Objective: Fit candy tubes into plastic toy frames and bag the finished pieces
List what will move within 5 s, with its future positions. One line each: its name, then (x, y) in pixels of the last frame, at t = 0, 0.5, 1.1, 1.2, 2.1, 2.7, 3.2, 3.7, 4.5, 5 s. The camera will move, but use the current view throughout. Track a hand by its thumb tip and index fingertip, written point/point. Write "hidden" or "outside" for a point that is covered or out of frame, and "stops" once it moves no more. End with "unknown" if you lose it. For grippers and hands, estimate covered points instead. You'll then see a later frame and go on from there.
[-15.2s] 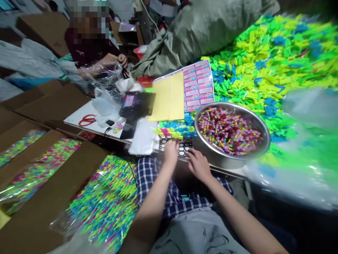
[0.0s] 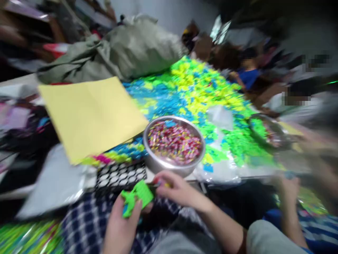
green plastic toy frame: (137, 197) (142, 209) (147, 211) (148, 211) (142, 211) (142, 214) (148, 215) (149, 219) (147, 228) (133, 225)
pink candy tube with red cap: (163, 184) (163, 204) (166, 207) (165, 207) (159, 206) (158, 211) (165, 213) (168, 216) (169, 222) (173, 179)
left hand: (142, 198)/(138, 195) (149, 208)/(143, 200) (154, 208)/(150, 200) (154, 208)/(151, 199) (146, 209)/(143, 201) (148, 212)/(146, 204) (153, 215)/(152, 206) (156, 220)/(152, 212) (155, 227)/(149, 226) (141, 222)/(135, 220)
right hand: (152, 194)/(151, 185) (159, 211)/(153, 208) (163, 215)/(157, 211) (164, 216)/(157, 212) (159, 209)/(153, 207) (157, 206)/(154, 218) (159, 225)/(154, 222) (161, 230)/(153, 224) (161, 231)/(159, 235) (172, 185)/(165, 177)

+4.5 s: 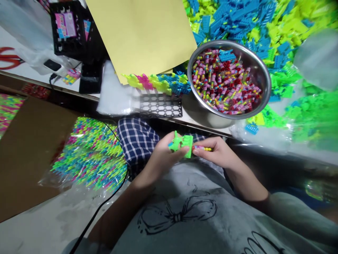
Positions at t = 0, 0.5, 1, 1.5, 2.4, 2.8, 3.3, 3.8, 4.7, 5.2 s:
green plastic toy frame: (182, 144) (170, 138) (172, 139) (179, 140) (183, 142) (182, 144) (177, 123) (141, 117) (145, 94) (151, 94)
pink candy tube with red cap: (201, 148) (219, 115) hidden hidden hidden hidden hidden hidden hidden hidden
pink candy tube with red cap: hidden hidden hidden (206, 130) (200, 143) (196, 146) (186, 135) (155, 127) hidden hidden
left hand: (190, 146)/(183, 144) (177, 139)/(170, 136) (181, 139)/(174, 136) (188, 144)/(180, 139) (192, 146)/(187, 144) (191, 149)/(184, 147) (169, 135)/(173, 136) (154, 127)/(151, 124) (153, 102)/(153, 99) (155, 101)/(156, 99)
right hand: (193, 151)/(189, 153) (216, 120)/(209, 111) (235, 103)/(232, 99) (208, 134)/(203, 129) (201, 147)/(192, 145) (199, 150)/(190, 148) (187, 128)/(187, 143) (168, 131)/(165, 133) (183, 117)/(179, 119) (176, 112)/(173, 107)

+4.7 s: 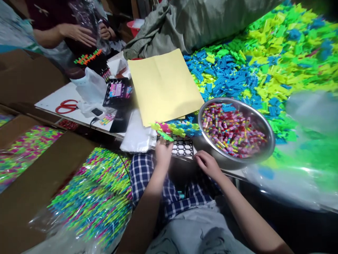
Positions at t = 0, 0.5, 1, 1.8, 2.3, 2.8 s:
right hand: (197, 158)/(194, 159) (193, 155)/(190, 150) (172, 135)/(172, 136) (167, 134)/(170, 133) (170, 133)/(170, 126) (291, 124)/(271, 122)

